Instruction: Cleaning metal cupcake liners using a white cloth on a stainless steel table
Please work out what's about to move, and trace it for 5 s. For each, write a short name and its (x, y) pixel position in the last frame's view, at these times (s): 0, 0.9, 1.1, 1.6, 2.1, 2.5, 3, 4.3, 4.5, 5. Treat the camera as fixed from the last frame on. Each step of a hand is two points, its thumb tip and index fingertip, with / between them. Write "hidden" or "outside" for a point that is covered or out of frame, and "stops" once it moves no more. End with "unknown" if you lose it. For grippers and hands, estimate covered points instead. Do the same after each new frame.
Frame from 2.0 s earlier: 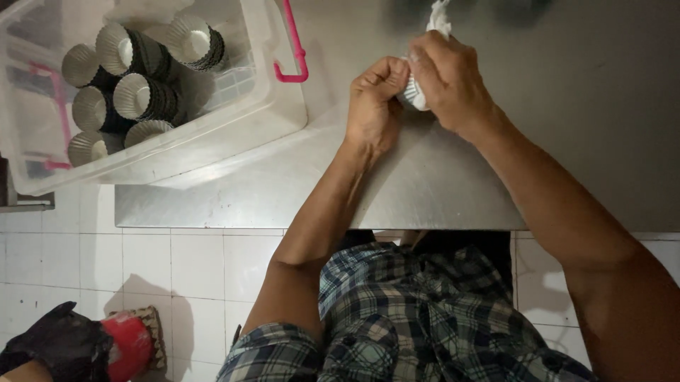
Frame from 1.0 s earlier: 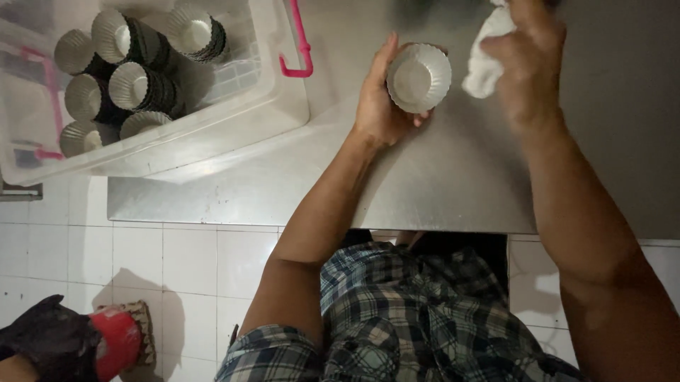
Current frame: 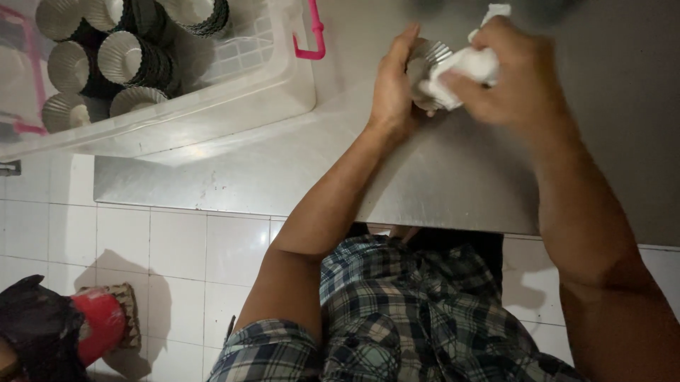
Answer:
white cloth: (467, 68) (496, 44) (485, 49) (483, 49) (483, 45) (487, 29) (485, 31) (501, 33) (500, 54) (457, 105)
fluted metal cupcake liner: (430, 72) (438, 74) (445, 77) (448, 76) (446, 76) (448, 77) (446, 77) (424, 79) (419, 74) (436, 62)
left hand: (415, 28)/(432, 57) (422, 32)/(443, 55) (426, 35)/(442, 54) (427, 40)/(446, 64) (426, 39)/(452, 68) (436, 51)/(452, 67) (425, 44)/(448, 54) (401, 46)/(456, 48) (388, 55)/(454, 41) (431, 64)/(424, 24)
right hand: (448, 73)/(473, 56) (483, 28)/(480, 28) (452, 61)/(469, 57) (453, 57)/(480, 77) (458, 55)/(481, 71) (459, 59)/(474, 67) (484, 44)/(491, 74) (498, 46)/(499, 38) (499, 45)/(504, 50) (452, 67)/(471, 90)

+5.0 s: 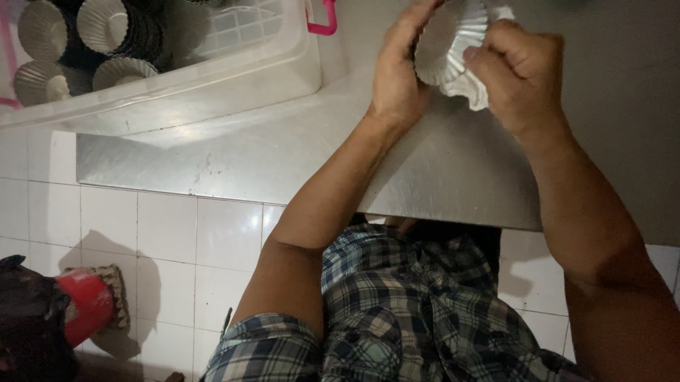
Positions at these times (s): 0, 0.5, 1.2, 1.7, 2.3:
white cloth: (470, 90) (505, 59) (428, 61) (434, 62) (445, 51)
fluted metal cupcake liner: (449, 42) (432, 42) (430, 31) (434, 40) (430, 35)
left hand: (443, 45)/outside (403, 11)/(423, 8) (416, 19)/(430, 6) (416, 19)/(435, 14) (417, 12)/(426, 29)
right hand: (467, 49)/(486, 75) (522, 45)/(501, 37) (411, 100)/(414, 54) (432, 96)/(428, 86) (408, 105)/(418, 32)

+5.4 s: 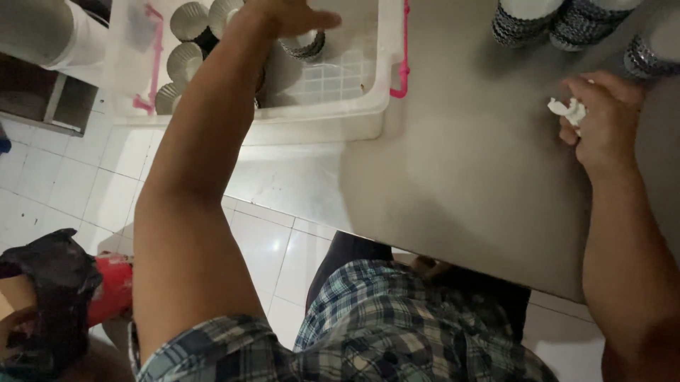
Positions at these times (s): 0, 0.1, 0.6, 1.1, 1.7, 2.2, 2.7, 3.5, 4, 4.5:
white cloth: (567, 111) (568, 112) (561, 116) (555, 112) (526, 114) (492, 123) (490, 118) (549, 105) (519, 98) (544, 96)
stack of metal cupcake liners: (303, 44) (303, 44) (312, 52) (448, 41) (441, 70) stops
fluted metal cupcake liner: hidden hidden hidden hidden hidden hidden (432, 57) (504, 59) (501, 115) (528, 130)
left hand: (339, 21)/(308, 7) (341, 31)/(307, 10) (323, 74)/(317, 42) (439, 92)/(471, 58) (499, 64)/(465, 21) (448, 90)/(434, 73) (435, 89)/(439, 75) (488, 57)/(492, 66) (513, 98)/(518, 101) (518, 111)/(517, 119)
right hand: (571, 78)/(565, 90) (570, 78)/(564, 89) (563, 83)/(557, 90) (558, 83)/(557, 92) (542, 106)/(540, 62) (486, 133)/(499, 107) (495, 123)/(498, 110) (543, 96)/(546, 94) (518, 105)/(521, 69) (547, 90)/(537, 88)

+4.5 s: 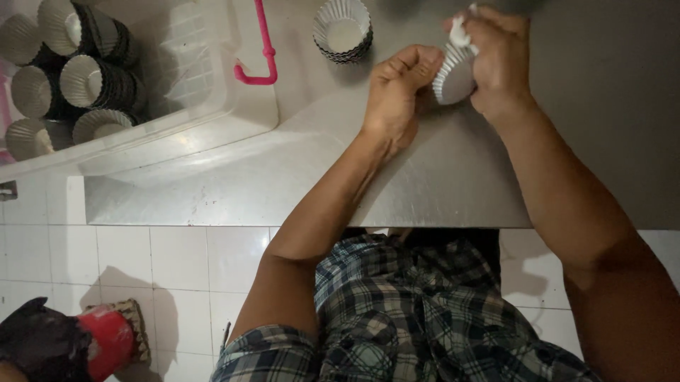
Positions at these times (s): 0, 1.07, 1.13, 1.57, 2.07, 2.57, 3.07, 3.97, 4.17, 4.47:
white cloth: (461, 32) (519, 16) (490, 21) (485, 23) (509, 27) (384, 59) (407, 95) (447, 59) (509, 34) (502, 26)
fluted metal cupcake liner: (453, 74) (440, 47) (441, 45) (455, 47) (435, 66) (406, 55) (413, 67) (436, 99) (445, 88) (419, 69)
left hand: (438, 56)/(439, 65) (418, 31)/(421, 36) (422, 33)/(424, 36) (440, 43)/(421, 13) (404, 23)/(467, 57) (385, 26)/(420, 36) (403, 37)/(397, 58) (428, 54)/(453, 97) (434, 53)/(448, 72) (393, 22)/(442, 38)
right hand: (463, 25)/(452, 24) outside (487, 5)/(477, 1) (480, 15)/(490, 29) (537, 28)/(532, 14) (400, 94)/(388, 88) (418, 112)/(417, 111) (460, 73)/(472, 82) (516, 1)/outside (521, 8)/(539, 42)

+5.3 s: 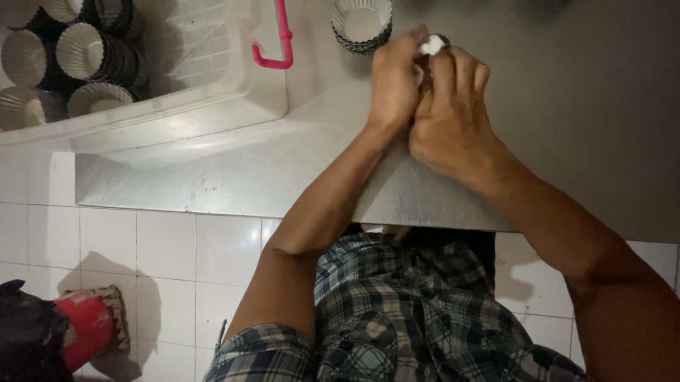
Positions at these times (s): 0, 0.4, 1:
white cloth: (430, 47) (452, 80) (542, 23)
fluted metal cupcake liner: (431, 57) (443, 65) (466, 3)
left hand: (419, 31)/(422, 57) (430, 56)/(451, 44) outside
right hand: (427, 101)/(421, 64) (434, 120)/(454, 114) (540, 5)/(582, 10)

